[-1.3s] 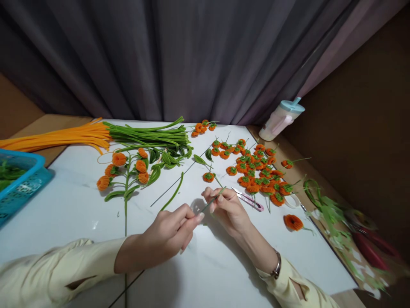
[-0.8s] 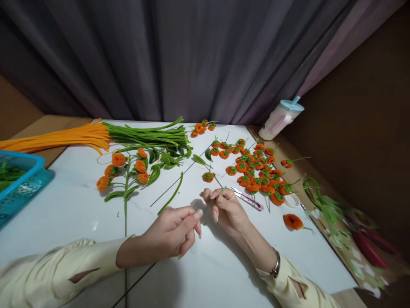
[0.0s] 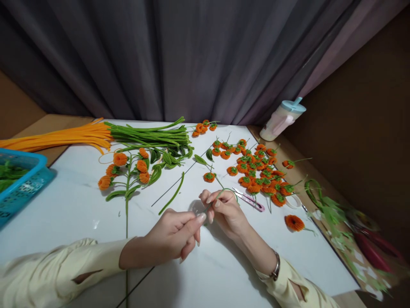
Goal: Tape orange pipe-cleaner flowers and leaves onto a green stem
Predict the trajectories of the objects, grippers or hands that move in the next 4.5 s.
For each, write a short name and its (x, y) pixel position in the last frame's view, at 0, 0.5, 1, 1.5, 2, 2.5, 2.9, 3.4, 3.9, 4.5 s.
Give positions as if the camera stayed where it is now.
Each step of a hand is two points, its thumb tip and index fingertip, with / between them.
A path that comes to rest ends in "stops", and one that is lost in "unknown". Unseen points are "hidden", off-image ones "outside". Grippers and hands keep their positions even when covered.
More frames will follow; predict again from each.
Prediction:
long green wire stem: (160, 261) (177, 256) (180, 250) (187, 257) (188, 256) (181, 254) (198, 255) (184, 252) stops
left hand: (207, 215)/(195, 242) (202, 204)/(195, 233) (215, 190)/(201, 199) (221, 202)/(207, 212) (218, 201)/(204, 210) (212, 201)/(198, 201) (212, 199)/(198, 199) (217, 203)/(226, 203) (210, 201)/(208, 204) (214, 193)/(205, 199)
right hand: (212, 201)/(207, 202) (210, 198)/(210, 208) (209, 199)/(212, 210) (216, 207)/(211, 214) (213, 204)/(209, 213) (204, 208)/(205, 211) (207, 207)/(203, 215) (200, 206)/(198, 200) (201, 209)/(202, 209) (202, 206)/(202, 208)

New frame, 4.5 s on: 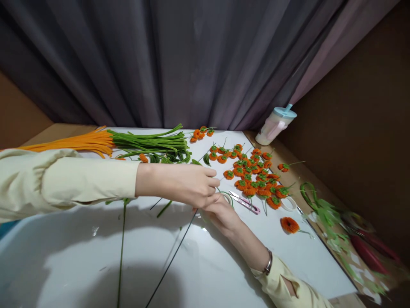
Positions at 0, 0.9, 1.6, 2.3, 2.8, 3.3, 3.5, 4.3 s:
long green wire stem: (177, 250) (194, 252) (195, 248) (186, 249) (185, 247) (195, 248) (195, 249) (185, 239)
left hand: (208, 194)/(199, 201) (213, 193)/(201, 196) (210, 194)/(204, 194) (188, 173)/(209, 180) (203, 182)/(193, 188) (199, 184)/(191, 194) (195, 186)/(192, 197) (160, 165)/(167, 162)
right hand: (197, 207)/(197, 209) (202, 203)/(204, 207) (199, 197)/(199, 204) (201, 194)/(200, 202) (198, 195)/(198, 202) (198, 194)/(198, 199) (197, 194)/(198, 200) (200, 189)/(201, 198)

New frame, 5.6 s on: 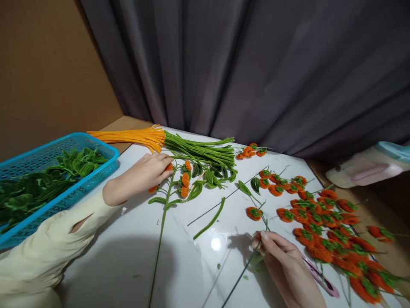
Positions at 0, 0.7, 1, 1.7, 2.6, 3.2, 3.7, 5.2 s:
long green wire stem: (244, 270) (229, 285) (228, 282) (228, 284) (229, 282) (229, 279) (228, 273) (223, 281)
left hand: (174, 169)/(173, 168) (256, 264)/(240, 263) (257, 254)/(246, 265) (255, 256)/(246, 267) (256, 264)/(239, 267) (257, 265)/(240, 268) (250, 263)/(244, 272) (255, 266)/(244, 273)
right hand: (260, 234)/(256, 242) (251, 229)/(251, 239) (256, 231)/(250, 236) (257, 235)/(245, 235) (256, 235)/(248, 230) (272, 221)/(265, 214) (286, 211)/(278, 200) (259, 236)/(257, 238)

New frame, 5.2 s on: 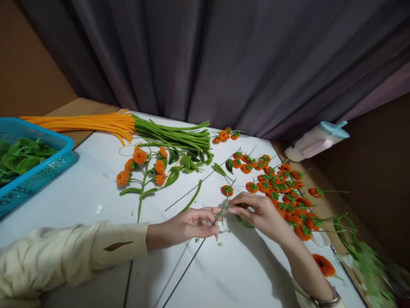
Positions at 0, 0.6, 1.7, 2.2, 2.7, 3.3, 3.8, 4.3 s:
long green wire stem: (197, 250) (197, 250) (196, 252) (195, 252) (194, 252) (192, 251) (192, 248) (188, 251)
left hand: (223, 231)/(215, 239) (222, 229)/(214, 238) (222, 228)/(214, 238) (224, 228)/(214, 238) (221, 224)/(213, 234) (220, 222)/(219, 230) (218, 219)/(217, 233) (213, 218)/(203, 213)
right hand: (229, 207)/(228, 209) (229, 209)/(224, 210) (232, 208)/(222, 209) (229, 207)/(223, 213) (231, 208)/(220, 206) (236, 206)/(225, 204) (241, 200)/(231, 197) (244, 215)/(240, 214)

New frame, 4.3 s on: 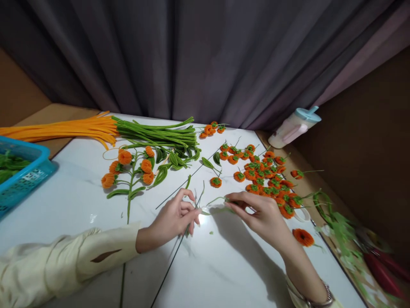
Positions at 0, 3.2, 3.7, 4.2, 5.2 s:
long green wire stem: (180, 243) (174, 256) stops
small green bud on a thin stalk: (217, 199) (217, 213) stops
left hand: (202, 209)/(193, 206) (205, 222)/(200, 227) (205, 222)/(200, 228) (205, 222)/(200, 228) (205, 226)/(202, 231)

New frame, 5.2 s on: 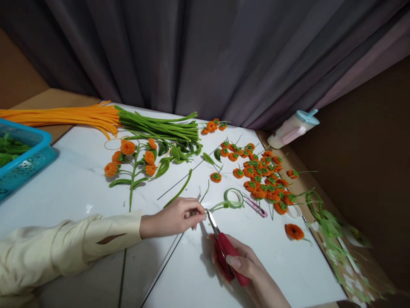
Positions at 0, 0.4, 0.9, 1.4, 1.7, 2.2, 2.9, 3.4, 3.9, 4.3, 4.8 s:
red-handled cutting pliers: (224, 248) (224, 250) (221, 248) (219, 247) (219, 247) (219, 248) (224, 256) (226, 266) (233, 274) (204, 298) (204, 307)
small green bud on a thin stalk: (220, 206) (222, 212) (222, 213) (222, 213) (222, 213) (222, 216) (221, 213) stops
right hand: (226, 253)/(212, 249) (227, 270)/(216, 256) (219, 269)/(217, 258) (214, 261)/(213, 256) (210, 252)/(213, 256) (208, 250)/(209, 253) (233, 255)/(203, 249) (232, 253)/(214, 255) (247, 260)/(218, 263) outside outside

